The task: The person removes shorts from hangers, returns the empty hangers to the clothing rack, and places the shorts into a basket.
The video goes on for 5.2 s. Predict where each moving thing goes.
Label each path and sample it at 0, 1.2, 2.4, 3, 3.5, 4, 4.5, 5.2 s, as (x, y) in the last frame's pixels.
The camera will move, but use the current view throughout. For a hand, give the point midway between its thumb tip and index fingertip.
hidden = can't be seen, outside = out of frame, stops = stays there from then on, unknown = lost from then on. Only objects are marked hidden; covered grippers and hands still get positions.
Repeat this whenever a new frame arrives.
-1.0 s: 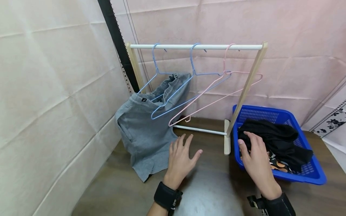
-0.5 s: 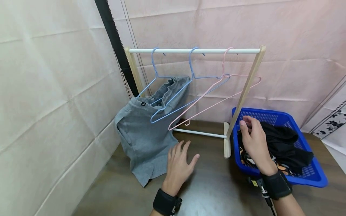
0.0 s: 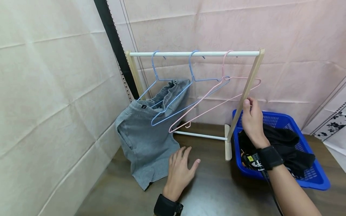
gray shorts: (149, 134) (149, 134) (149, 134) (149, 134) (149, 134) (154, 133) (157, 134) (159, 130)
left hand: (193, 153) (191, 154) (182, 153) (158, 134) (136, 111) (134, 105) (134, 110) (129, 109)

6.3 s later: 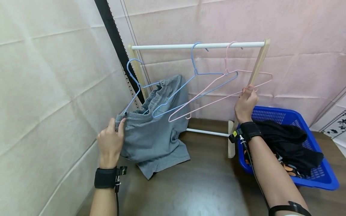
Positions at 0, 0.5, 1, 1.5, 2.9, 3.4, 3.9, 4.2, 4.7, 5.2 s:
gray shorts: (154, 131) (156, 136) (158, 144) (162, 148) (180, 150) (184, 154) (188, 158) (188, 159) (185, 156) (185, 156)
blue wire hanger: (143, 96) (144, 108) (145, 120) (152, 130) (178, 149) (185, 154) (189, 156) (186, 156) (180, 151) (179, 151)
left hand: (119, 124) (121, 135) (124, 149) (130, 158) (143, 170) (146, 166) (147, 165) (146, 165) (144, 162) (142, 162)
right hand: (245, 90) (245, 91) (245, 91) (245, 91) (245, 90) (245, 90) (246, 90) (245, 91) (245, 91) (228, 135)

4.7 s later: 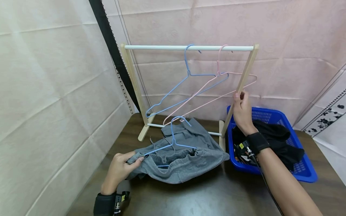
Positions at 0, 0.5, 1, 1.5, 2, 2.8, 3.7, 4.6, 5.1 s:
gray shorts: (178, 155) (179, 155) (183, 160) (187, 159) (188, 163) (186, 163) (186, 164) (188, 161) (189, 162)
blue wire hanger: (174, 150) (173, 150) (178, 155) (176, 154) (175, 156) (170, 157) (162, 157) (152, 155) (154, 153)
left hand: (137, 161) (135, 161) (140, 162) (152, 154) (177, 152) (166, 155) (158, 154) (149, 153) (150, 150)
right hand: (236, 92) (219, 134) (208, 160) (211, 164) (209, 166) (212, 169) (223, 166) (230, 169) (219, 178)

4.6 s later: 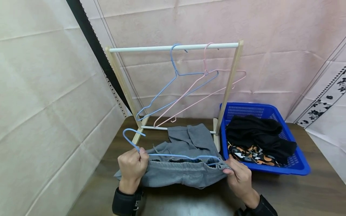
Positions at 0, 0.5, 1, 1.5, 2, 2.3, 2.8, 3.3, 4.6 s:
gray shorts: (178, 163) (181, 163) (182, 168) stops
blue wire hanger: (143, 159) (145, 157) (156, 157) (164, 160) (166, 158) (168, 159) (178, 156) (190, 159) (217, 156)
left hand: (140, 157) (141, 154) (152, 153) (157, 154) (160, 152) (162, 153) (157, 147) (149, 151) (145, 150)
right hand: (222, 168) (213, 177) (219, 151) (199, 159) (207, 169) (208, 170) (215, 169) (230, 172) (259, 175)

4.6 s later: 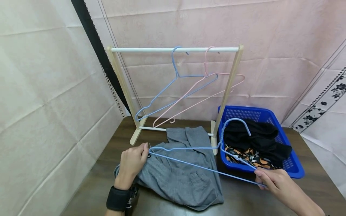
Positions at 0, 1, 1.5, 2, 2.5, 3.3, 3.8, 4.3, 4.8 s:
blue wire hanger: (215, 158) (214, 159) (213, 160) (204, 165) (196, 167) (170, 162) (166, 163) stops
left hand: (143, 151) (152, 147) (159, 147) (176, 163) (169, 167) (143, 171) (138, 173) stops
right hand: (256, 177) (253, 178) (253, 179) (244, 179) (239, 178) (235, 136) (227, 105) (230, 96) (229, 84)

